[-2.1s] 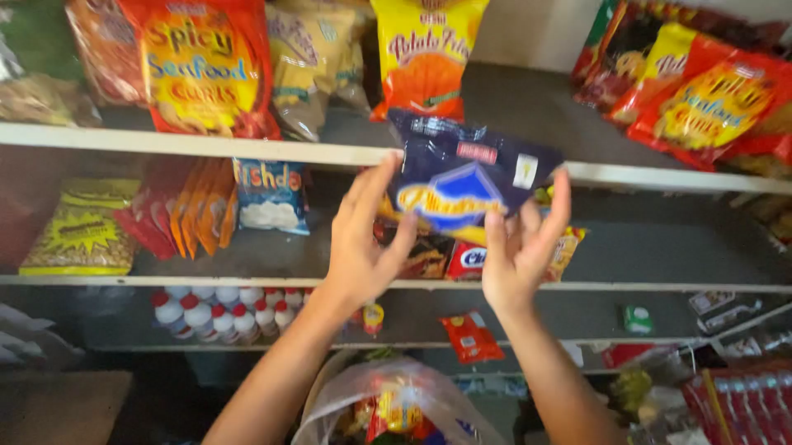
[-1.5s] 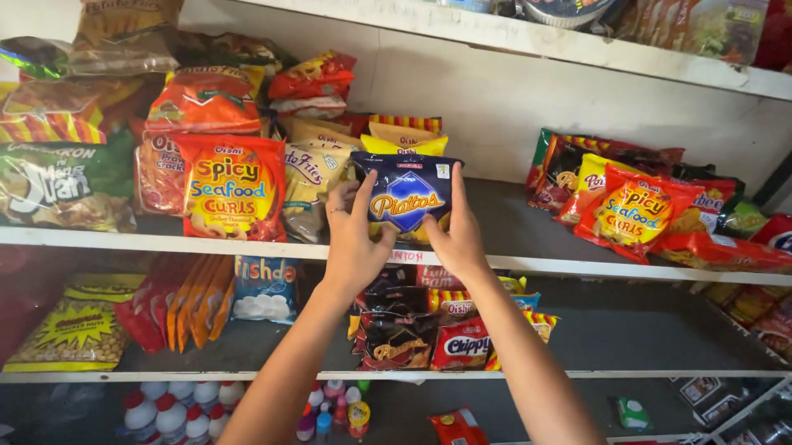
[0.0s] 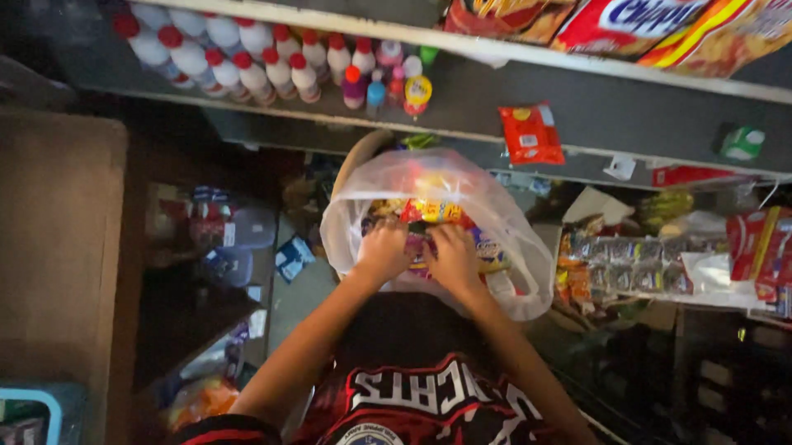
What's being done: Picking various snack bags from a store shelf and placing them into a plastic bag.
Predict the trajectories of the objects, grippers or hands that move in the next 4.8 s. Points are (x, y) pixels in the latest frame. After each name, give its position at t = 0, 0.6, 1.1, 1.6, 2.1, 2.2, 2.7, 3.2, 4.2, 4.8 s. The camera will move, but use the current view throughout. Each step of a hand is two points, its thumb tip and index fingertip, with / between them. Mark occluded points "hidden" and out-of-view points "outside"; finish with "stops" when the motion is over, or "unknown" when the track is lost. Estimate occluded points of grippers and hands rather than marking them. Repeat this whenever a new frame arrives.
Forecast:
pink Magic snack pack: (418, 252) (428, 256) (519, 206) hidden hidden hidden hidden hidden hidden hidden
green Mang Juan chicharron bag: (420, 227) (420, 227) hidden hidden hidden hidden hidden hidden (418, 245) (424, 234)
left hand: (414, 247)/(402, 227) (416, 267)/(411, 240) (498, 217)/(466, 180) unknown
right hand: (424, 245)/(429, 230) (426, 274)/(444, 227) (476, 241)/(559, 185) unknown

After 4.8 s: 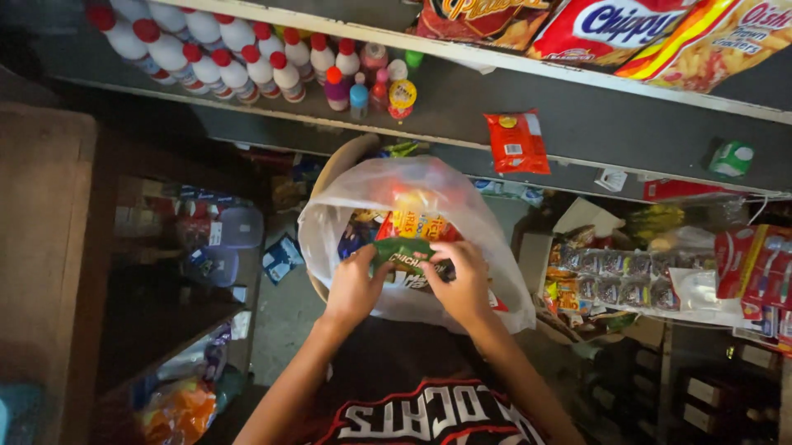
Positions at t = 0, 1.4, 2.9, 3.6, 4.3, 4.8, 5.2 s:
small orange Spicy Seafood Curls bag: (417, 222) (417, 222) (417, 222) (417, 222) (417, 242) (486, 264) outside
right hand: (424, 265)/(433, 245) outside outside (426, 260)/(427, 247) (428, 270)/(446, 238) (445, 302)/(469, 253) (647, 224)/(748, 183)

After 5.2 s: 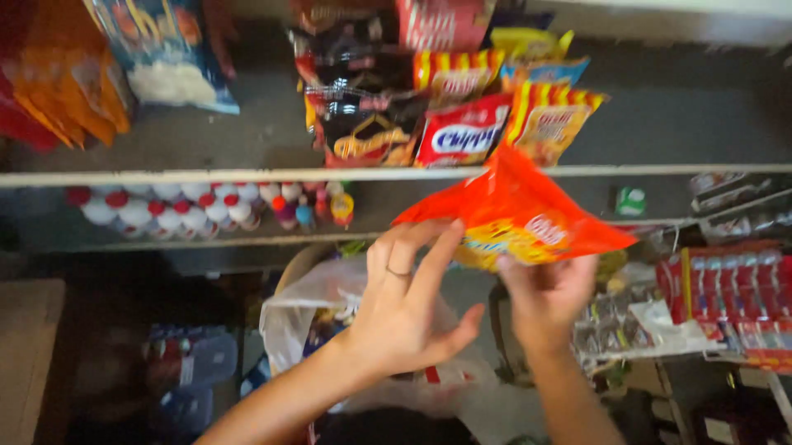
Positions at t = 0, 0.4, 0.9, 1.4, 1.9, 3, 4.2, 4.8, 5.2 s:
small orange Spicy Seafood Curls bag: (514, 222) outside outside outside outside hidden hidden hidden hidden
yellow Oishi Potato Fries bag: hidden (400, 310) (400, 310) (400, 310) (400, 310) (400, 310) (401, 298) (365, 309) (332, 304)
left hand: (473, 306)/(454, 223) (651, 25)/outside outside outside outside (384, 359)/(377, 342) (394, 323)/(366, 287) (361, 328)/(341, 290) (328, 333)/(309, 267)
right hand: (505, 257)/(559, 215) outside outside outside outside (395, 345)/(395, 325) (404, 310)/(416, 292) (441, 296)/(443, 272) (438, 299)/(445, 276)

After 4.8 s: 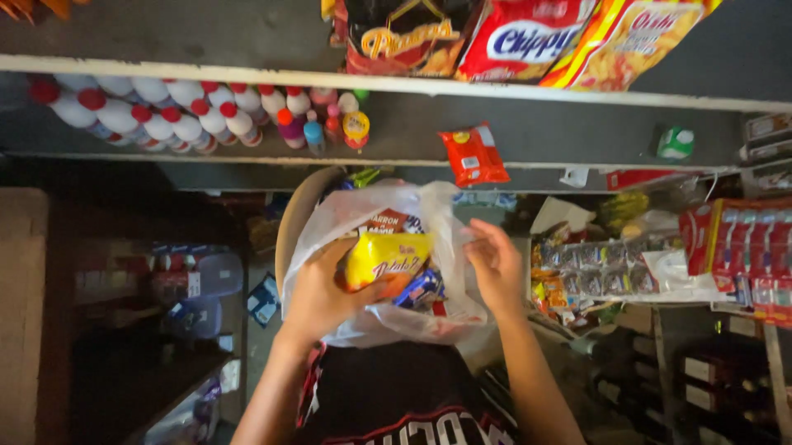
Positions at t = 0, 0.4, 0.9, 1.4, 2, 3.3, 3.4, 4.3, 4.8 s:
yellow Oishi Potato Fries bag: (387, 263) (357, 270) outside outside outside hidden hidden hidden hidden
blue Oishi Fish Crackers bag: (421, 289) (421, 289) hidden hidden hidden hidden hidden (411, 269) (419, 256)
left hand: (383, 285)/(361, 242) (354, 304)/(330, 223) unknown
right hand: (468, 249)/(472, 223) (475, 262)/(488, 237) outside outside outside (408, 261)/(402, 238) (403, 281)/(399, 257) (415, 282)/(434, 232) (430, 276)/(443, 224)

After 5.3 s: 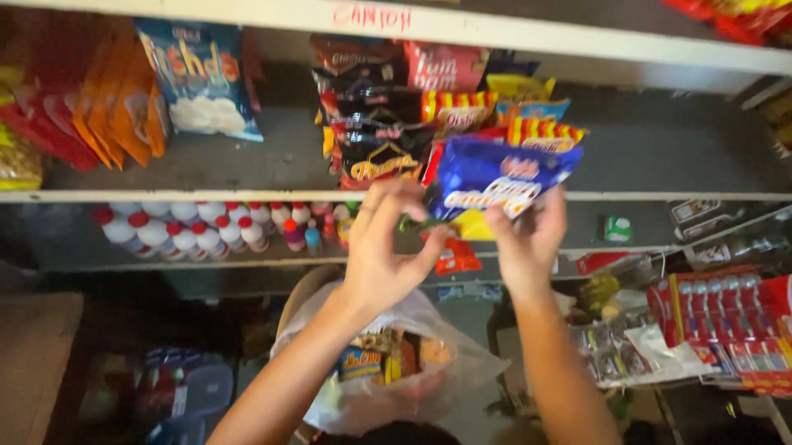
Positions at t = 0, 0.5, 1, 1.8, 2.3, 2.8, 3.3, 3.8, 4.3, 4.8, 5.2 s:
blue Oishi Fish Crackers bag: (497, 185) outside outside outside stops
light blue Mr. Chips bag: (360, 362) (360, 362) hidden hidden hidden (369, 359) (360, 351) (358, 359) (441, 249) outside outside
left hand: (444, 232)/(413, 211) (537, 48)/outside (536, 12)/outside (513, 137)/(520, 86) (363, 331)/(363, 330) (362, 384)/(346, 344) (348, 381)/(345, 359) (368, 357)/(358, 342) (435, 283)/(411, 232) (512, 28)/outside (461, 9)/outside
right hand: (492, 208)/(523, 169) outside outside outside (436, 209)/(440, 203) (377, 374)/(379, 355) (372, 361)/(368, 329) (357, 389)/(368, 340) (442, 276)/(491, 233) outside (536, 1)/outside

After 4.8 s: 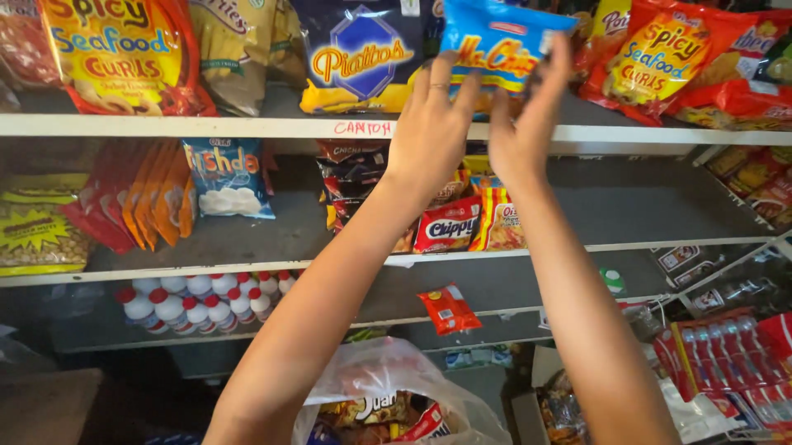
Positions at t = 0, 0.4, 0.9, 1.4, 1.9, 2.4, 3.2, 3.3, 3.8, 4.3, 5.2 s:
light blue Mr. Chips bag: (499, 52) (466, 74) (465, 82) stops
second blue Oishi Fish Crackers bag: hidden hidden (332, 430) (340, 432) (345, 432) (359, 411) (473, 312) (500, 283) (674, 69) outside outside
left hand: (455, 117)/(472, 70) (417, 108)/(419, 55) (405, 252)/(401, 235) (368, 396)/(366, 391) outside/(346, 402) (359, 443)/(333, 376) (453, 345)/(433, 310) (473, 316)/(452, 285) (597, 112)/(592, 72) (580, 136)/(580, 117) (554, 135)/(546, 129)
right hand: (497, 91)/(554, 44) (472, 100)/(512, 44) (445, 231)/(458, 212) (365, 386)/(363, 376) outside/(350, 408) (382, 435)/(382, 407) (481, 340)/(494, 299) (507, 311)/(528, 281) (587, 90)/(614, 93) (548, 41)/(548, 7) (492, 36)/(502, 7)

